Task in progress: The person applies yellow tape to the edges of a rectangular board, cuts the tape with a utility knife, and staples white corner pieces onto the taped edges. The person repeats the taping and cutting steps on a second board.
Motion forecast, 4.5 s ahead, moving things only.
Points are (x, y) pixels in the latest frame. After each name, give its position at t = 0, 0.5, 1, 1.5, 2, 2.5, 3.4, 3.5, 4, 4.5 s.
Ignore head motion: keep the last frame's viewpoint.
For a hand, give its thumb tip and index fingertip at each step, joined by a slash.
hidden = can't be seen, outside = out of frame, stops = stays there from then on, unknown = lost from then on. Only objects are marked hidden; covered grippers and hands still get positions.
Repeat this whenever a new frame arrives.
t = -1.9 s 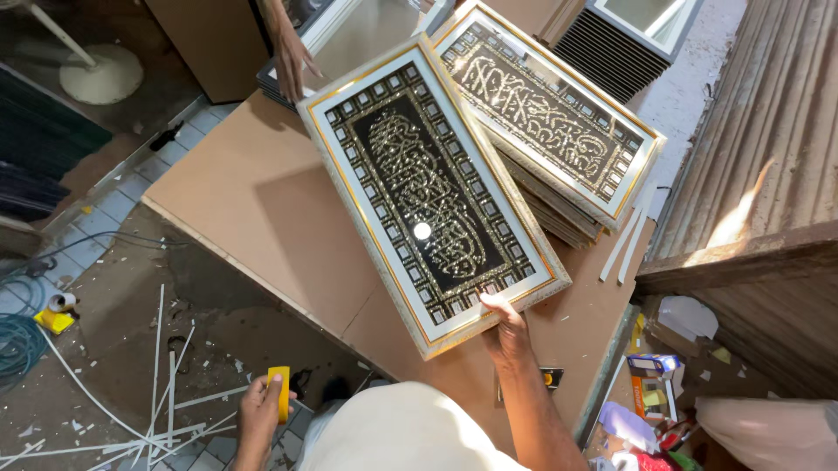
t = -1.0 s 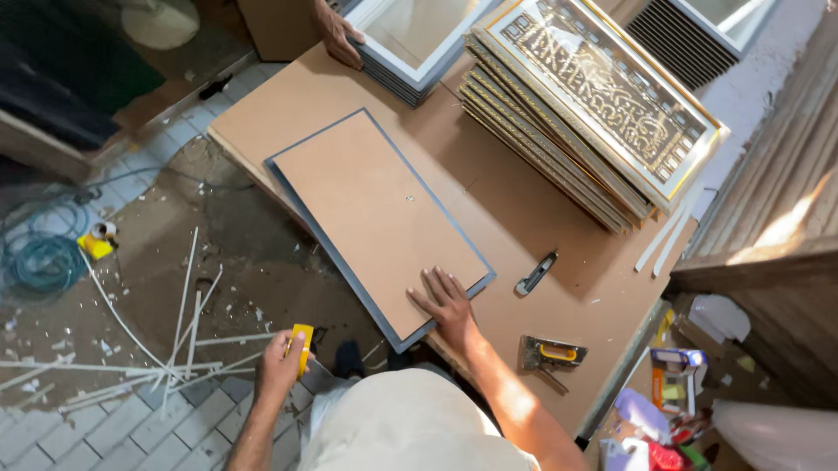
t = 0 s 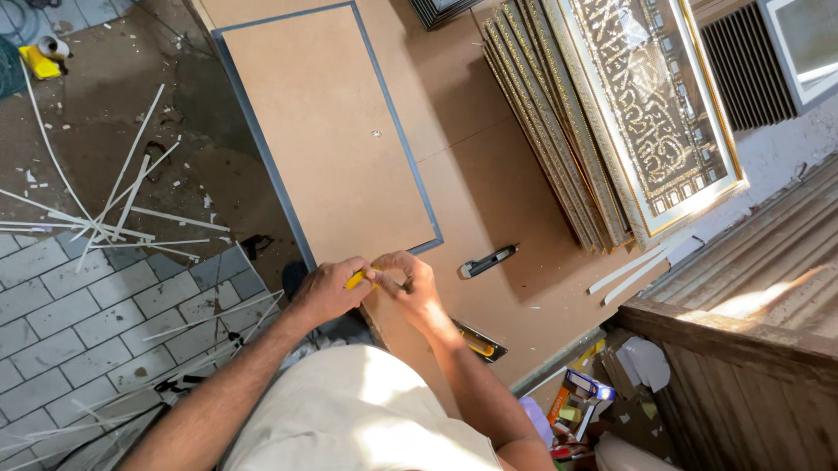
roll of yellow tape: (351, 280) (288, 308) (295, 291) (299, 291) (300, 296) (297, 293) (289, 294) (288, 295) (274, 291) (294, 258)
black utility knife: (488, 262) (488, 262) (488, 262) (488, 262) (488, 262) (476, 257) (344, 294) (344, 294) (371, 230) (403, 174)
left hand: (371, 280)/(367, 273) (316, 307)/(314, 304) (325, 284)/(320, 282) (323, 278)/(319, 278) (326, 277)/(322, 281) (323, 279)/(322, 283) (306, 277)/(309, 275) (303, 278)/(306, 276) (296, 282)/(287, 266) (342, 279)/(319, 249)
right hand: (370, 275)/(375, 266) (442, 252)/(444, 248) (429, 232)/(432, 228) (427, 231)/(428, 230) (365, 276)/(364, 250) (445, 242)/(487, 222) (330, 310)/(327, 279) (329, 311)/(326, 280) (339, 238)/(350, 217) (343, 278)/(322, 264)

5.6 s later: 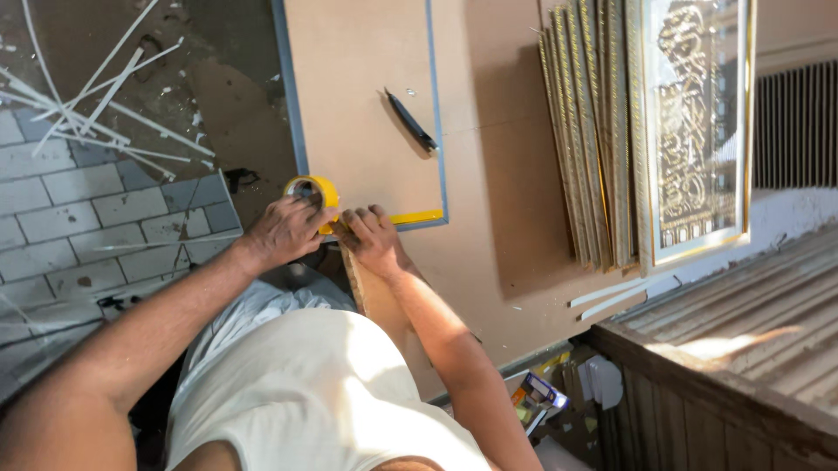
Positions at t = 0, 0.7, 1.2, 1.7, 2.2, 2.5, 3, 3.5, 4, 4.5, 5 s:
roll of yellow tape: (312, 204) (387, 245) (411, 234) (355, 145) outside outside outside outside outside outside outside
left hand: (322, 238)/(338, 207) (397, 276)/(406, 243) (407, 259)/(437, 250) (339, 174)/(392, 155) (241, 4)/outside (263, 11)/(271, 20) (279, 22)/(279, 21) (289, 18)/(287, 17) (293, 18)/(292, 18) (297, 8)/(301, 11) (295, 10)/(296, 9)
right hand: (334, 232)/(322, 213) (455, 255)/(459, 245) (422, 255)/(436, 245) (361, 184)/(365, 188) (388, 283)/(385, 286) (409, 272)/(404, 275) (412, 266)/(409, 269) (414, 259)/(409, 266) (415, 256)/(410, 261) (403, 207)/(415, 222) (279, 65)/(344, 61)

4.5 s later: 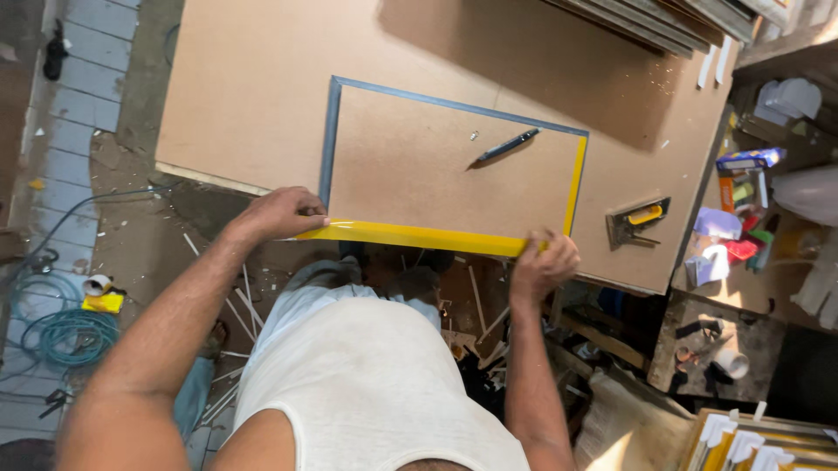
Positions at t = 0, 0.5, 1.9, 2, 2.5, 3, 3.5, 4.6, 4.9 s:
roll of yellow tape: (299, 220) (299, 221) (300, 221) (296, 222) (291, 222) (253, 237) (306, 184) (330, 203) (335, 205)
black utility knife: (505, 147) (505, 147) (353, 214) (346, 219) (339, 260) (417, 164) stops
left hand: (335, 222)/(330, 215) (335, 224)/(326, 218) (315, 221)/(315, 212) (312, 220)/(314, 212) (309, 220)/(310, 213) (278, 238)/(276, 214) (344, 227)/(334, 185) (345, 228)/(348, 207) (352, 231)/(353, 201)
right hand: (531, 225)/(551, 223) (375, 263)/(398, 210) (345, 227)/(345, 202) (334, 236)/(332, 206) (327, 267)/(320, 248) (358, 207)/(350, 181) (335, 224)/(320, 200) (546, 248)/(544, 231) (409, 240)/(403, 218)

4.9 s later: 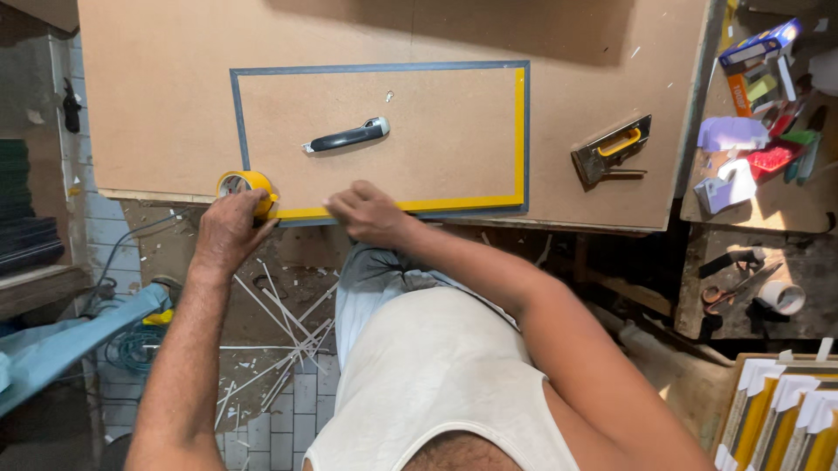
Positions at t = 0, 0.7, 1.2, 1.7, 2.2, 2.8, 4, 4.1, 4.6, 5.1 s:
roll of yellow tape: (249, 195) (242, 195) (217, 196) (186, 227) (164, 226) (245, 250) (239, 243) (239, 243) (231, 242) (220, 231)
black utility knife: (347, 136) (347, 136) (347, 136) (347, 136) (347, 136) (347, 136) (347, 136) (347, 136) (347, 136) (327, 135)
left hand: (278, 218)/(266, 188) (275, 219)/(257, 183) (246, 216)/(237, 186) (194, 219)/(184, 206) (182, 218)/(152, 202) (253, 234)/(245, 229) (238, 223)/(249, 225) (239, 223)/(249, 225) (231, 220)/(240, 220) (222, 208)/(233, 214)
right hand: (335, 217)/(321, 195) (567, 204)/(570, 196) (431, 206)/(439, 174) (377, 181)/(380, 172) (198, 204)/(203, 196) (191, 84)/(199, 79) (196, 82)/(209, 80) (195, 82)/(207, 79) (209, 108)/(182, 38) (286, 162)/(276, 107)

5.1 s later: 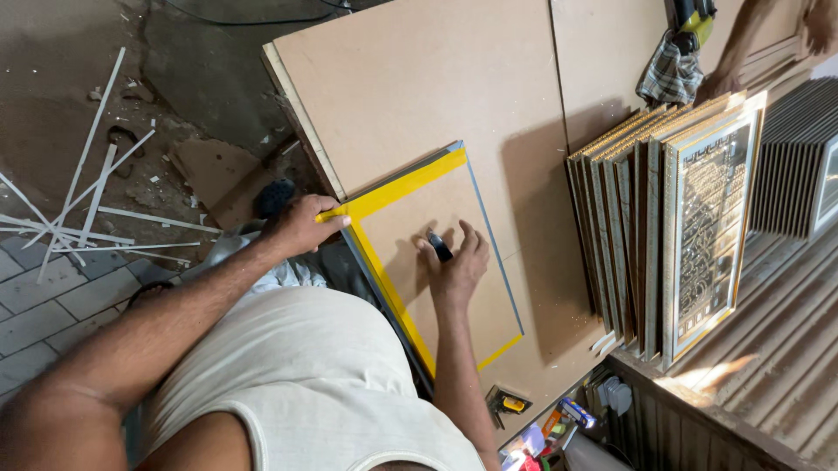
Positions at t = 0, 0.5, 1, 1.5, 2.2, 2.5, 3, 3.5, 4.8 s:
roll of yellow tape: (321, 218) (321, 221) (317, 221) (270, 195) (314, 198) (323, 202) (324, 204) (456, 270) (480, 217)
black utility knife: (440, 249) (365, 241) (357, 245) (431, 252) (437, 264) stops
left hand: (352, 218)/(343, 220) (348, 216)/(336, 219) (344, 215)/(335, 215) (297, 199)/(286, 171) (345, 211)/(329, 187) (354, 212)/(335, 187) (349, 214)/(337, 182) (464, 284)/(469, 269) (478, 224)/(478, 214)
right hand: (419, 247)/(461, 225) (365, 259)/(371, 231) (356, 263)/(361, 230) (422, 260)/(440, 242) (398, 192)/(387, 174) (450, 153)/(443, 143) (336, 243)/(353, 207) (466, 280)/(473, 276) (533, 347)/(530, 354)

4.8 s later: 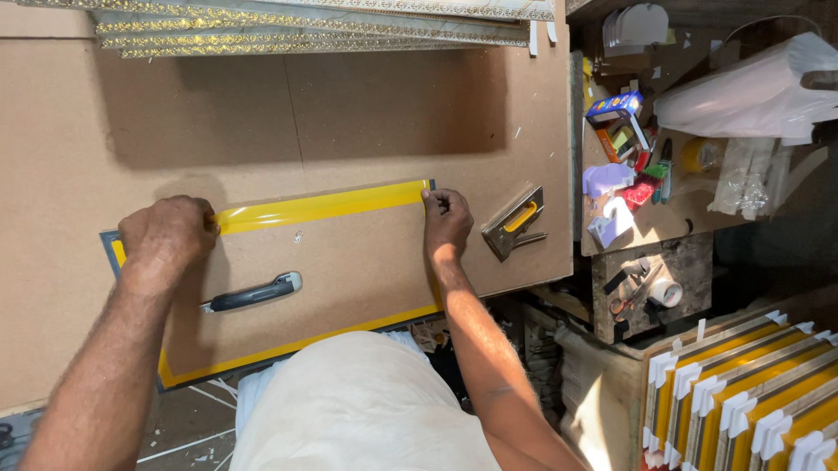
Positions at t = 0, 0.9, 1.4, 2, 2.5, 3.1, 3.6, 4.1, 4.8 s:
roll of yellow tape: (207, 224) (204, 226) (105, 244) (114, 236) (109, 236) (101, 238) (99, 238) outside outside
black utility knife: (251, 294) (251, 294) (251, 294) (251, 294) (251, 294) (138, 276) (135, 279) (175, 285) (205, 307)
left hand: (210, 234)/(209, 220) (214, 238)/(215, 197) (105, 253)/(110, 239) (108, 252)/(112, 234) (108, 255)/(94, 245) (97, 256)/(97, 231) (93, 257)/(93, 232) (7, 232)/outside (145, 247)/(136, 236)
right hand: (425, 190)/(436, 193) (347, 223)/(405, 179) (342, 221)/(394, 182) (275, 229)/(343, 201) (165, 345)/(178, 264) (104, 295)/(132, 283) (96, 297)/(128, 288) (143, 306)/(145, 272) (245, 240)/(239, 220)

